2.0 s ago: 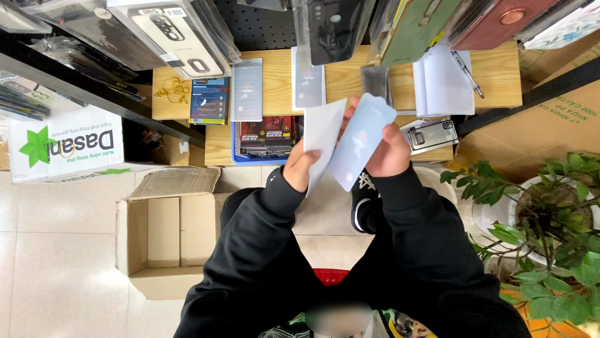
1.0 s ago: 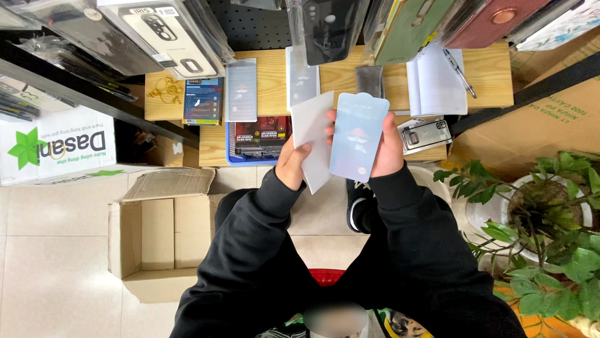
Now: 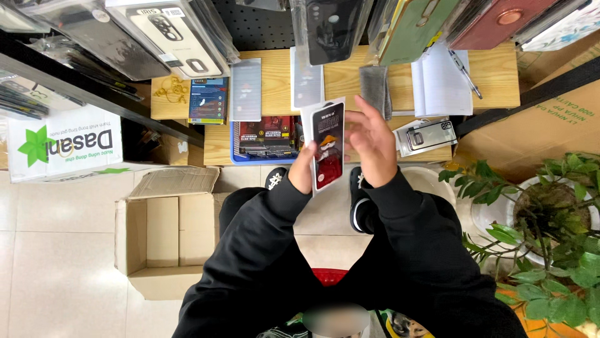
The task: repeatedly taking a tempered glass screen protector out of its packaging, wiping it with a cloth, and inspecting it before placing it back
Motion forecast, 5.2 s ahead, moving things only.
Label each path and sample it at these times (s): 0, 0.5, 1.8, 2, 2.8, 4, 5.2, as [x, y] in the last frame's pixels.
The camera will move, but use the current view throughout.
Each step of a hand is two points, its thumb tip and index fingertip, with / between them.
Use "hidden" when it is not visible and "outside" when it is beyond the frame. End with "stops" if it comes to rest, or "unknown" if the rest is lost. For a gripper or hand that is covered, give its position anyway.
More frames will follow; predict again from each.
tempered glass screen protector with cartoon print: [328, 145] [310, 145] [332, 147] [332, 177] [327, 173] [343, 150] [334, 161]
white translucent sleeve: [310, 127] [287, 128] [316, 122] [328, 109] [317, 130] [330, 135] [325, 131]
grey cleaning cloth: [375, 87] [375, 96] [387, 112] [339, 127] [342, 132] [366, 122] [352, 129]
left hand: [314, 143]/[332, 122] [285, 135]/[327, 125] [316, 139]/[338, 128] [326, 147]/[337, 137] [321, 144]/[337, 133] [337, 144]/[351, 131] [327, 141]/[337, 124]
right hand: [349, 137]/[359, 99] [383, 96]/[394, 90] [392, 115]/[397, 108] [336, 138]/[323, 134] [342, 144]/[334, 134] [370, 115]/[382, 117] [365, 120]/[361, 124]

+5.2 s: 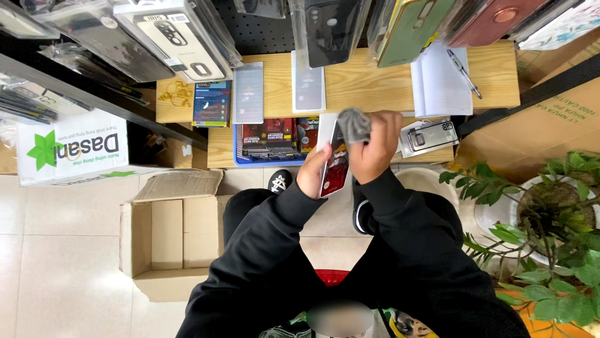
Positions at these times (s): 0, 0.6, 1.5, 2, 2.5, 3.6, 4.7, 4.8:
tempered glass screen protector with cartoon print: [336, 161] [302, 127] [335, 165] [314, 121] [304, 130] [306, 124] [316, 129] [324, 131]
white translucent sleeve: [326, 131] [274, 108] [318, 128] [287, 105] [272, 103] [274, 104] [287, 110] [297, 113]
grey cleaning cloth: [352, 128] [309, 172] [336, 123] [325, 146] [320, 188] [310, 177] [312, 181] [317, 172]
left hand: [329, 142]/[338, 125] [281, 122]/[316, 112] [321, 138]/[333, 118] [292, 126]/[324, 119] [278, 119]/[314, 104] [278, 116]/[318, 107] [289, 121]/[329, 115] [302, 130]/[340, 127]
right hand: [365, 120]/[361, 124] [307, 161]/[308, 163] [343, 133]/[334, 118] [316, 170]/[302, 158] [337, 188]/[323, 181] [308, 182]/[296, 185] [321, 174]/[303, 180] [326, 167]/[310, 170]

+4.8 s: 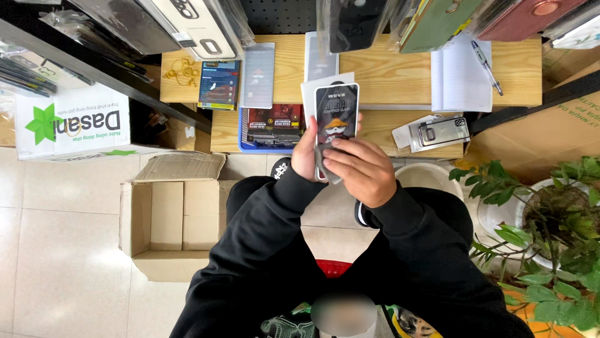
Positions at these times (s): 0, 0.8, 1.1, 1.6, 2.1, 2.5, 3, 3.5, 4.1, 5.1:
tempered glass screen protector with cartoon print: [337, 122] [353, 158] [352, 147] [353, 159] [353, 151] [353, 151] [343, 120] [303, 109] [333, 136] [350, 141]
white translucent sleeve: [309, 101] [343, 116] [339, 114] [347, 126] [333, 119] [334, 119] [320, 107] [266, 78] [303, 99] [329, 108]
grey cleaning cloth: [329, 164] [368, 124] [405, 108] [373, 128] [399, 118] [409, 120] [354, 138] [333, 176] [397, 96] [394, 75]
left hand: [313, 119]/[354, 118] [342, 132]/[361, 124] [337, 136]/[357, 130] [343, 140]/[360, 129] [334, 140]/[364, 138] [328, 141]/[361, 138] [321, 131]/[345, 125] [278, 102]/[314, 88] [301, 115]/[351, 115] [333, 126]/[364, 125]
right hand: [339, 161]/[322, 163] [394, 124]/[365, 118] [418, 110]/[411, 105] [382, 129]/[377, 123] [403, 121]/[403, 113] [418, 118]/[417, 107] [340, 152]/[330, 144] [339, 170]/[329, 164] [392, 94]/[404, 76] [399, 106]/[380, 92]

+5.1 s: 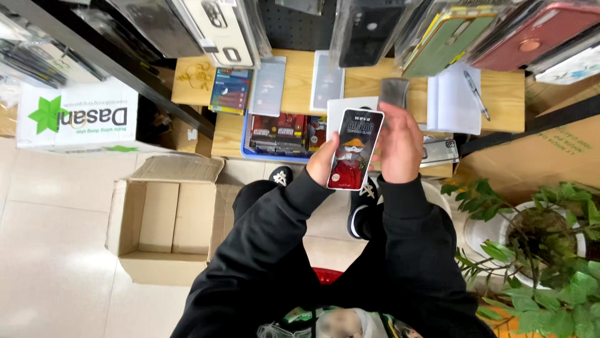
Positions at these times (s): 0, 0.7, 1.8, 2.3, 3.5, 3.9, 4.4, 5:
tempered glass screen protector with cartoon print: [354, 149] [386, 158] [395, 149] [405, 143] [395, 146] [393, 142] [393, 147] [413, 145]
white translucent sleeve: [337, 117] [351, 146] [338, 137] [337, 141] [334, 157] [342, 155] [343, 166] [339, 170]
left hand: [340, 134]/[368, 135] [350, 143]/[369, 158] [337, 127]/[334, 127] [338, 133]/[331, 133] [339, 141]/[335, 141] [342, 151]/[341, 142] [355, 146]/[349, 147] [349, 157]/[339, 154]
right hand: [403, 119]/[385, 106] [436, 141]/[376, 115] [446, 120]/[388, 105] [459, 120]/[406, 101] [441, 124]/[388, 111] [437, 115]/[396, 106] [434, 120]/[385, 112] [469, 125]/[409, 101]

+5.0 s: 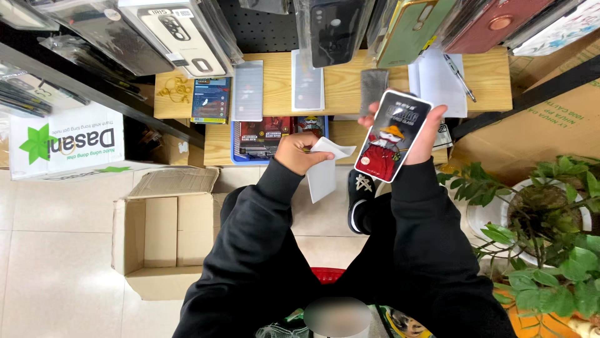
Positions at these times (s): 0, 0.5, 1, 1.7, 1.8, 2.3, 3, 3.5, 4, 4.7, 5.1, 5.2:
tempered glass screen protector with cartoon print: [393, 136] [383, 145] [389, 135] [393, 137] [389, 139] [362, 141] [332, 168] [317, 125] [332, 127] [326, 121] [329, 117] [331, 119]
white translucent sleeve: [324, 169] [333, 201] [338, 204] [338, 199] [338, 202] [347, 194] [332, 168] [317, 125] [332, 127] [326, 121] [329, 117] [331, 119]
left hand: [333, 154]/[322, 152] [349, 194]/[342, 187] [355, 191]/[353, 186] [355, 184]/[354, 180] [356, 187]/[354, 183] [355, 168]/[356, 166] [335, 145]/[333, 145] [290, 119]/[280, 115] [322, 131]/[303, 125] [297, 122]/[292, 105] [280, 114]/[299, 117] [309, 124]/[303, 119]
right hand: [445, 111]/[384, 92] [429, 110]/[367, 104] [438, 101]/[380, 89] [439, 97]/[379, 93] [430, 97]/[373, 94] [401, 99]/[364, 90] [352, 122]/[335, 129] [335, 131]/[337, 125] [329, 132]/[360, 127] [351, 119]/[356, 119] [347, 119]/[353, 115] [355, 116]/[364, 123]

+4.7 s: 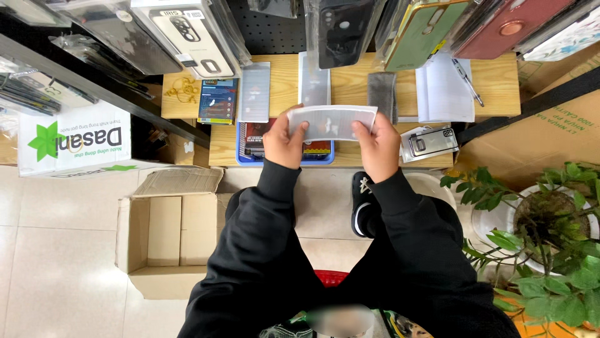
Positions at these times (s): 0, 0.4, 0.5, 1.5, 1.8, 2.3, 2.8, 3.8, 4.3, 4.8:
tempered glass screen protector with cartoon print: [332, 123] [334, 119] [337, 121] [332, 123] [334, 119] [333, 110] [318, 81] [312, 83] stops
white translucent sleeve: [332, 123] [334, 119] [337, 121] [332, 123] [334, 119] [333, 110] [318, 81] [312, 83] stops
screen protector in white sleeve: [254, 92] [254, 92] [254, 92] [254, 92] [254, 92] [254, 92] [254, 92] [254, 92] [255, 97] [325, 127]
left hand: [302, 124]/[298, 106] [286, 116]/[305, 118] [314, 126]/[308, 121] [311, 126]/[299, 115] [311, 128]/[296, 116] [284, 112]/[276, 108] [279, 114]/[276, 110] [255, 113]/[254, 121] [251, 123]/[250, 123] [313, 152]/[308, 150]
right hand: [357, 121]/[361, 121] [352, 121]/[359, 118] [360, 118]/[369, 126] [357, 120]/[357, 119] [360, 119]/[357, 121] [349, 124]/[352, 115] [322, 107]/[321, 94] [322, 148]/[322, 146] [318, 151]/[317, 148] [330, 145]/[326, 143]

